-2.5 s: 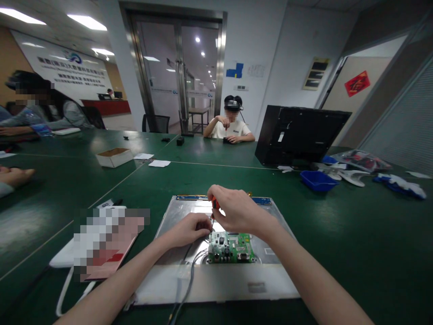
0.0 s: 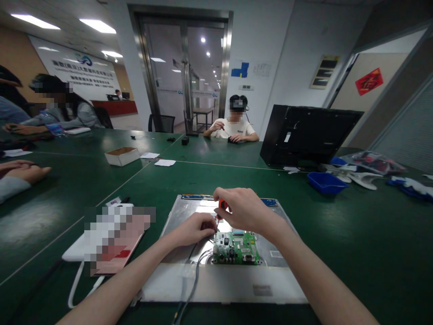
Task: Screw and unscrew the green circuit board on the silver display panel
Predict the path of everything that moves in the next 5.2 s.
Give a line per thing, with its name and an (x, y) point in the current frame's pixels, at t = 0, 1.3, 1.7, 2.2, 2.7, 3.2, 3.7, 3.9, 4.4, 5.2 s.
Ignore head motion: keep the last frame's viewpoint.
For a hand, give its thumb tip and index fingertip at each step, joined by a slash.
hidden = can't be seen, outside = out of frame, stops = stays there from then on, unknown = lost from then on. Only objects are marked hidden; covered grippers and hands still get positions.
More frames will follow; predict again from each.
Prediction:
right hand: (220, 210)/(218, 204) (222, 208)/(218, 203) (208, 207)/(220, 204) (217, 211)/(215, 204) (211, 205)/(221, 203) (221, 211)/(219, 203) (222, 208)/(222, 202) (223, 211)/(222, 203) (220, 206)/(222, 202) (223, 210)/(221, 200)

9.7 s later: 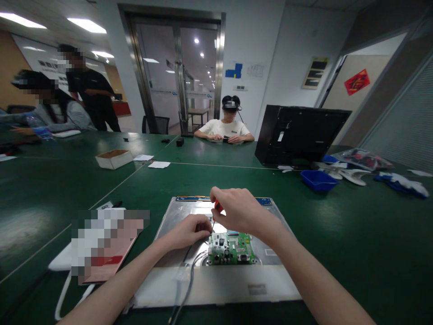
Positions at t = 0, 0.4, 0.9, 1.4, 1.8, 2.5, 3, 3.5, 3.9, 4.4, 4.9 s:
right hand: (217, 210)/(216, 205) (208, 207)/(217, 204) (208, 212)/(215, 204) (212, 211)/(213, 203) (213, 211)/(213, 203) (206, 209)/(216, 202) (208, 209)/(214, 204) stops

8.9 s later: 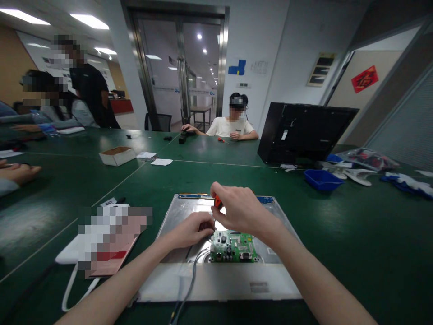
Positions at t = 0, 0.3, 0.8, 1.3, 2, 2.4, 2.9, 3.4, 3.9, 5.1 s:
orange-handled screwdriver: (216, 208) (218, 208) (216, 208) (216, 208) (216, 206) (220, 201) (223, 199) (226, 197) (226, 196) (230, 205)
left hand: (213, 232)/(215, 231) (213, 232)/(215, 232) (214, 231)/(215, 231) (215, 232)/(215, 232) (213, 231)/(216, 232) (213, 233)/(216, 233) (211, 232)/(214, 231) (209, 220)/(213, 215) (206, 221)/(208, 222) (212, 261)/(214, 262)
right hand: (215, 207)/(216, 199) (213, 207)/(215, 199) (215, 206)/(216, 200) (212, 209)/(215, 200) (216, 207)/(215, 199) (218, 201)/(219, 194) (220, 199)/(222, 192) (222, 197)/(225, 190) (223, 196)/(225, 189) (226, 207)/(227, 198)

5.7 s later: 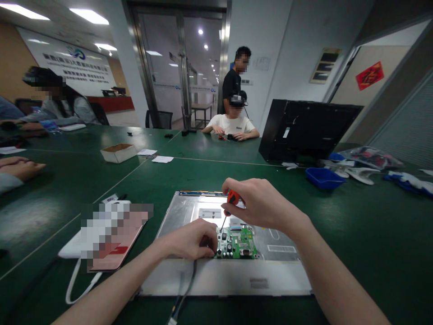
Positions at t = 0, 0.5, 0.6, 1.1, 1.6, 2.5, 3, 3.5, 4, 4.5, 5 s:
orange-handled screwdriver: (230, 204) (230, 205) (230, 205) (227, 213) (221, 223) (216, 228) (217, 231) (218, 231) (219, 232) stops
right hand: (226, 206)/(228, 197) (226, 207)/(228, 198) (226, 207)/(228, 199) (223, 217)/(222, 208) (217, 229)/(214, 222) (217, 235)/(215, 229) (218, 241)/(217, 233) (216, 242)/(219, 234) (216, 241)/(218, 232) (218, 240)/(219, 234) (219, 243)/(219, 235)

